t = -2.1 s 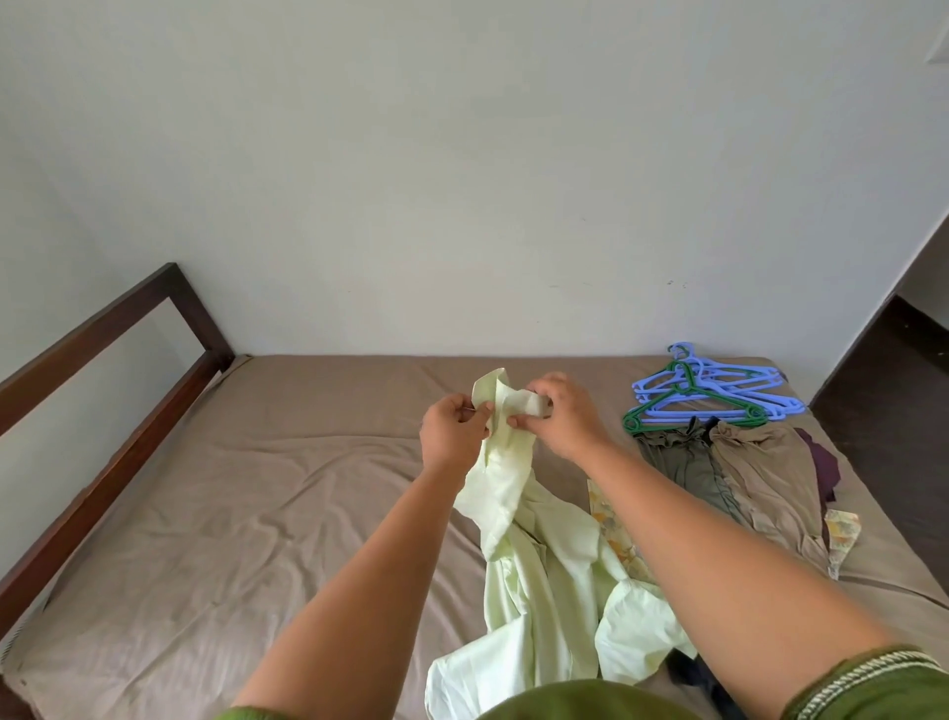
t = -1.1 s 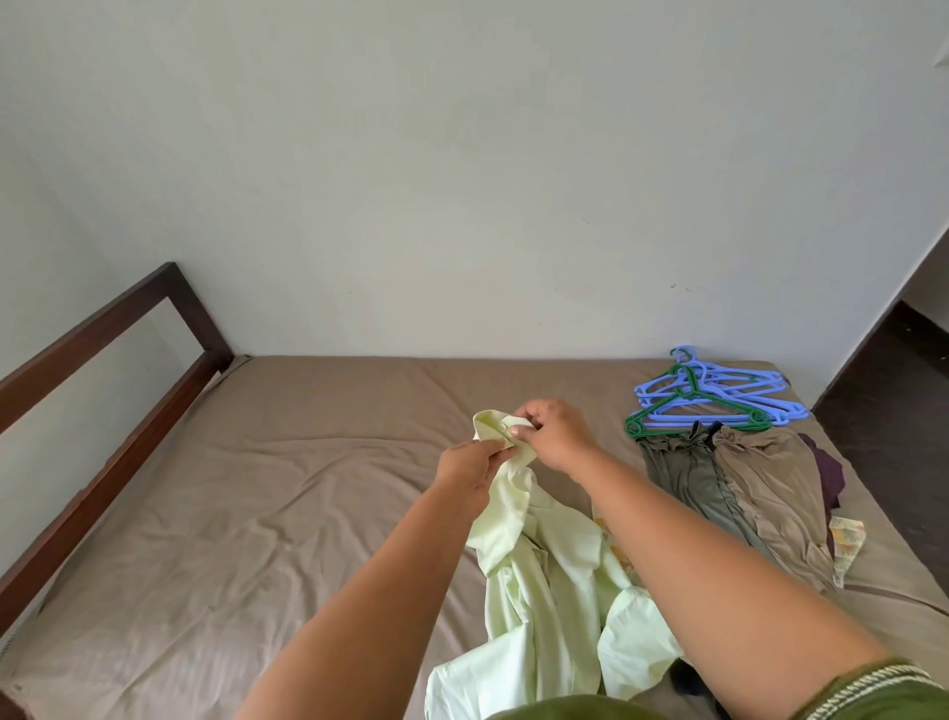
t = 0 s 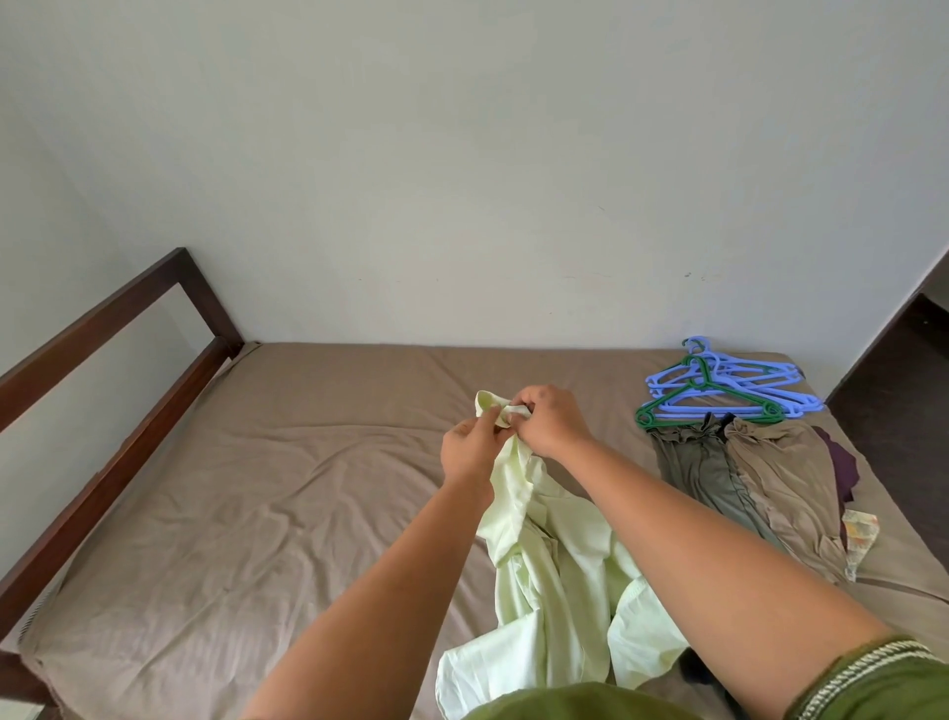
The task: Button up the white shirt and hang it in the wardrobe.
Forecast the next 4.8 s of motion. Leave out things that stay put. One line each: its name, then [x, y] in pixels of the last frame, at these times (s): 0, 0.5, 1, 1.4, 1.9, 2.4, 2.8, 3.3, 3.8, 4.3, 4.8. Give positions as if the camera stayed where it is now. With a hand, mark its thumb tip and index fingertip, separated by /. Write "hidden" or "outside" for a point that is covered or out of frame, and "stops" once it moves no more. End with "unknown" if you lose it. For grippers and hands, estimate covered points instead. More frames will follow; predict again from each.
pale greenish-white button-up shirt: [553, 576] [552, 571] [555, 575] [553, 583] [554, 579] [552, 578] [554, 575] [556, 585] [557, 593] [552, 453] [552, 453]
left hand: [499, 414]/[506, 426] [510, 429]/[509, 426] [505, 416]/[499, 426] [502, 425]/[503, 430] [497, 417]/[505, 427] [494, 416]/[496, 423] [493, 419]/[500, 419] [503, 395]/[519, 419] [524, 486]/[489, 472] [679, 433]/[663, 414] [638, 418]/[629, 404]
right hand: [512, 412]/[507, 413] [521, 419]/[513, 406] [505, 412]/[521, 406] [493, 421]/[507, 422] [511, 409]/[507, 411] [509, 410]/[516, 408] [502, 404]/[511, 403] [525, 430]/[511, 415] [613, 473]/[603, 461] [692, 442]/[688, 437] [676, 423]/[669, 420]

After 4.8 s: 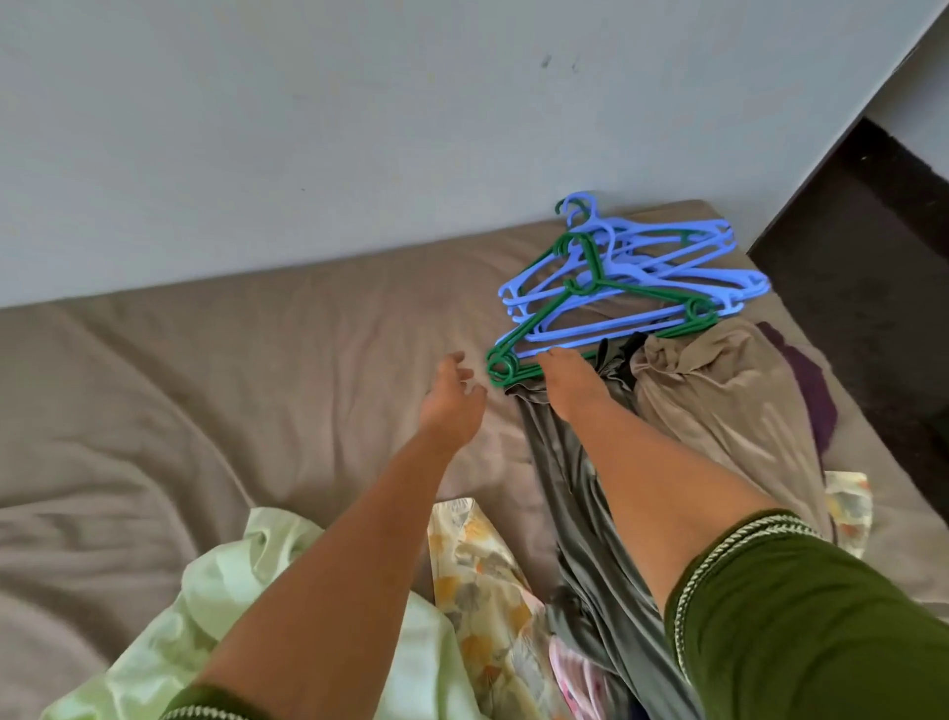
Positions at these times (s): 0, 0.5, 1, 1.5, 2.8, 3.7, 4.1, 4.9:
pale greenish-white button-up shirt: [245, 624] [245, 624] [245, 624] outside hidden hidden hidden hidden
green plastic hanger: [599, 309] [586, 275] [294, 388] outside hidden hidden hidden hidden
left hand: [481, 388]/[464, 359] [478, 352]/[451, 346] [187, 450]/[212, 464] outside unknown
right hand: [554, 373]/[542, 364] [536, 328]/[523, 317] [274, 532]/[258, 541] [251, 614]/[325, 530] unknown

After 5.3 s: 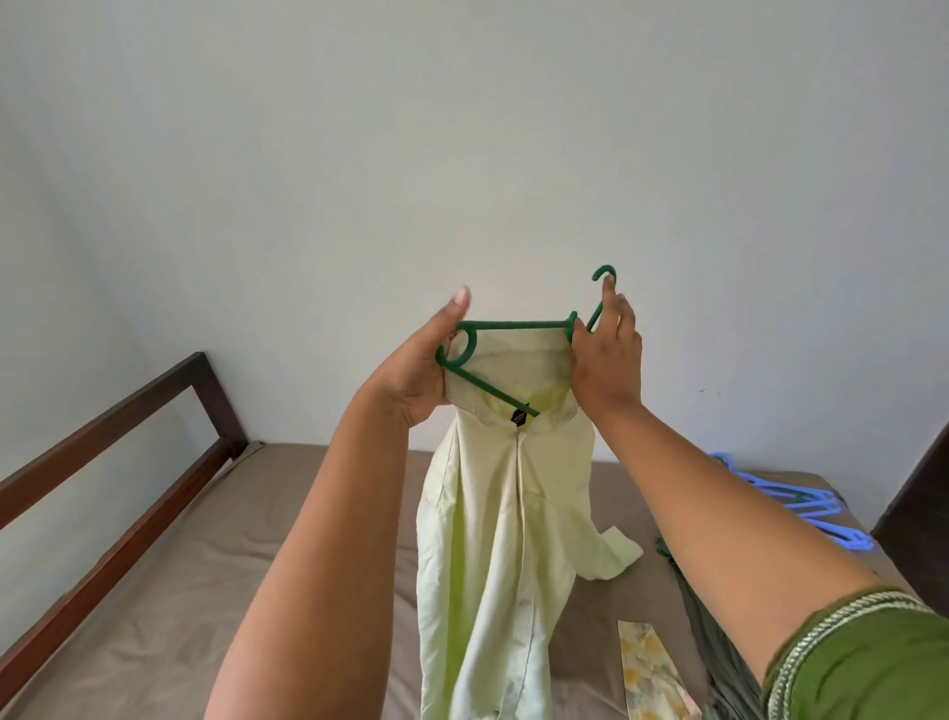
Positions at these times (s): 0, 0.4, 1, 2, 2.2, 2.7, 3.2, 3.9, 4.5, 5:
pale greenish-white button-up shirt: [507, 534] [505, 532] [493, 560] [500, 534] [503, 531] [482, 544] [499, 544] [486, 517] [495, 510] [491, 534]
green plastic hanger: [541, 356] [533, 371] [525, 393] [521, 377] [521, 374] [547, 398] [548, 395] [523, 374] [472, 380] [471, 398]
left hand: [488, 296]/[505, 342] [458, 339]/[455, 359] [449, 347]/[443, 378] [399, 352]/[410, 352] [400, 364]/[416, 354] [420, 342]/[423, 345] [420, 396]/[429, 378] [419, 388]/[410, 383] [423, 378]/[407, 369] [452, 393]/[408, 386]
right hand: [592, 352]/[580, 333] [573, 371]/[561, 371] [530, 374]/[556, 396] [511, 370]/[558, 382] [515, 360]/[546, 366] [480, 399]/[445, 381] [474, 416]/[458, 409] [551, 339]/[548, 358] [568, 343]/[553, 341] [542, 389]/[526, 374]

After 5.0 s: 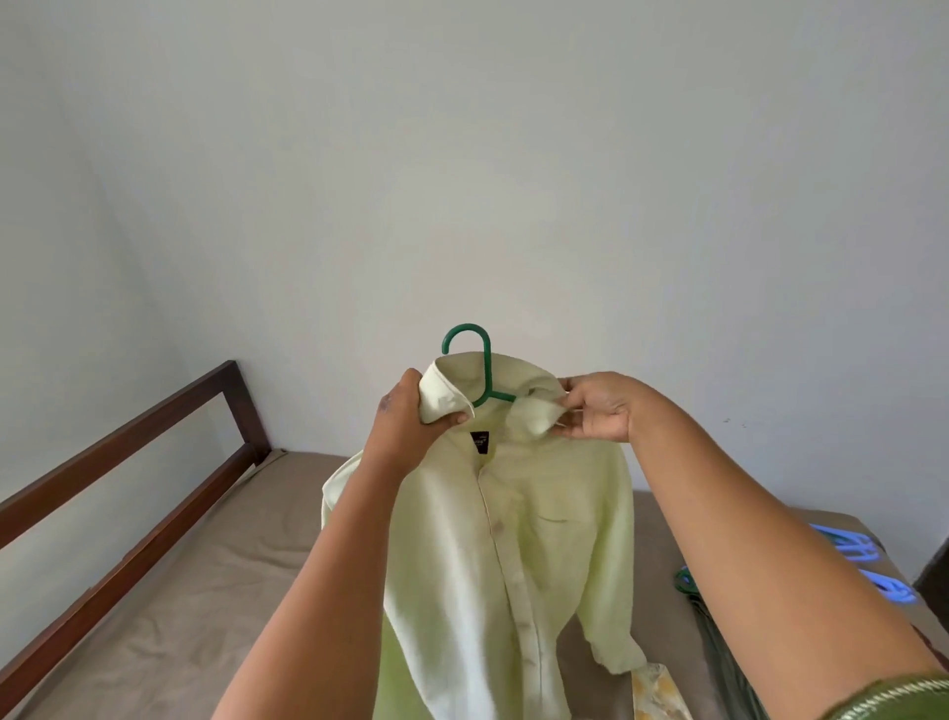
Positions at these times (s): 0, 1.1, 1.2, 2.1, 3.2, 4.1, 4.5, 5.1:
pale greenish-white button-up shirt: [497, 557] [494, 515] [489, 525] [484, 498] [489, 492] [483, 572] outside hidden
green plastic hanger: [483, 419] [467, 381] [476, 384] [507, 309] [464, 319] [519, 389] [670, 700] hidden
left hand: [464, 414]/[422, 404] [455, 352]/[434, 330] [466, 352]/[443, 325] [367, 327]/[350, 330] [417, 330]/[392, 347] [457, 388]/[405, 391] [371, 687]/[371, 697] unknown
right hand: [554, 413]/[539, 398] [512, 295]/[522, 305] [477, 347]/[481, 302] [591, 299]/[608, 325] [556, 289]/[571, 302] [598, 421]/[622, 423] outside unknown

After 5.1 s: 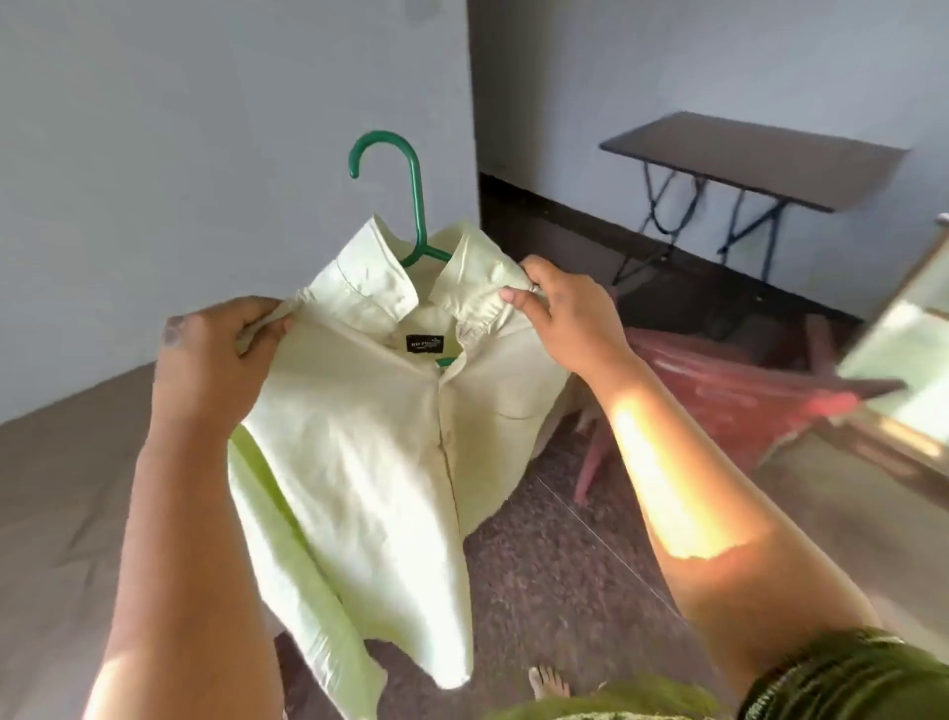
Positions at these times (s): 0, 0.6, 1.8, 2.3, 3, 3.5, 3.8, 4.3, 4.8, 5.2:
pale greenish-white button-up shirt: [408, 438] outside outside outside outside outside outside outside outside outside
green plastic hanger: [424, 290] outside outside outside outside outside outside outside outside hidden
left hand: [282, 313]/[280, 308] [902, 426]/[874, 431] outside outside outside outside outside outside outside outside
right hand: [505, 285]/[519, 279] outside outside outside outside outside outside outside outside outside

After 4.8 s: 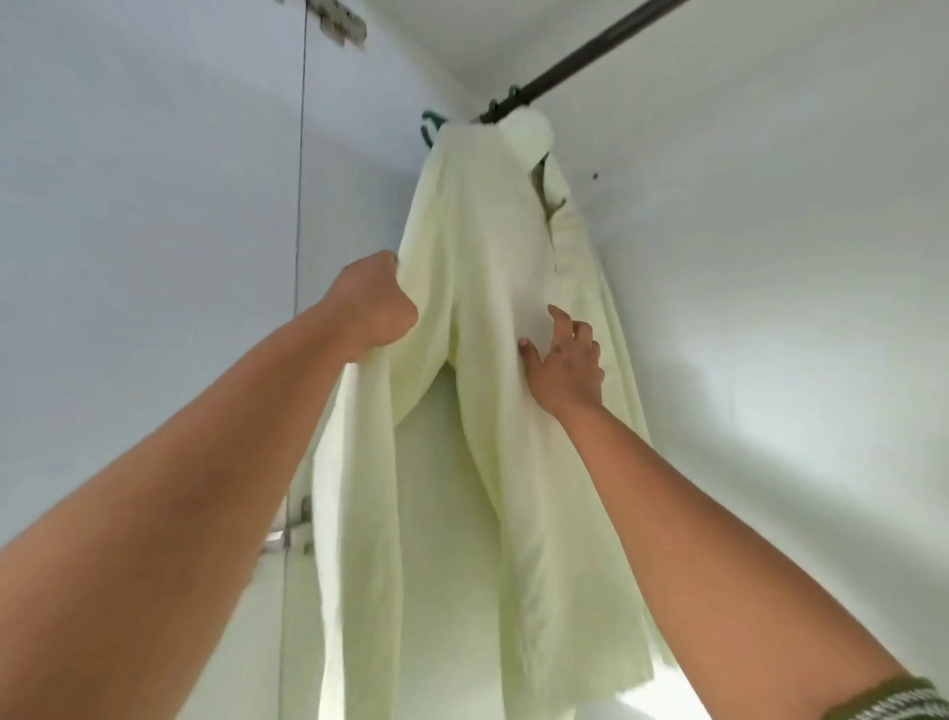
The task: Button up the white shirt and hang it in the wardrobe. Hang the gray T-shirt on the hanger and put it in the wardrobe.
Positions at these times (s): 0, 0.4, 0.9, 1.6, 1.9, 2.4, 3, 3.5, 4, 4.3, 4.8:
pale greenish-white button-up shirt: [497, 401] [525, 440] [143, 684] hidden hidden hidden hidden hidden hidden hidden hidden
left hand: [386, 304]/[402, 283] [291, 571]/[310, 520] unknown
right hand: [526, 337]/[556, 306] [447, 596]/[492, 542] outside unknown

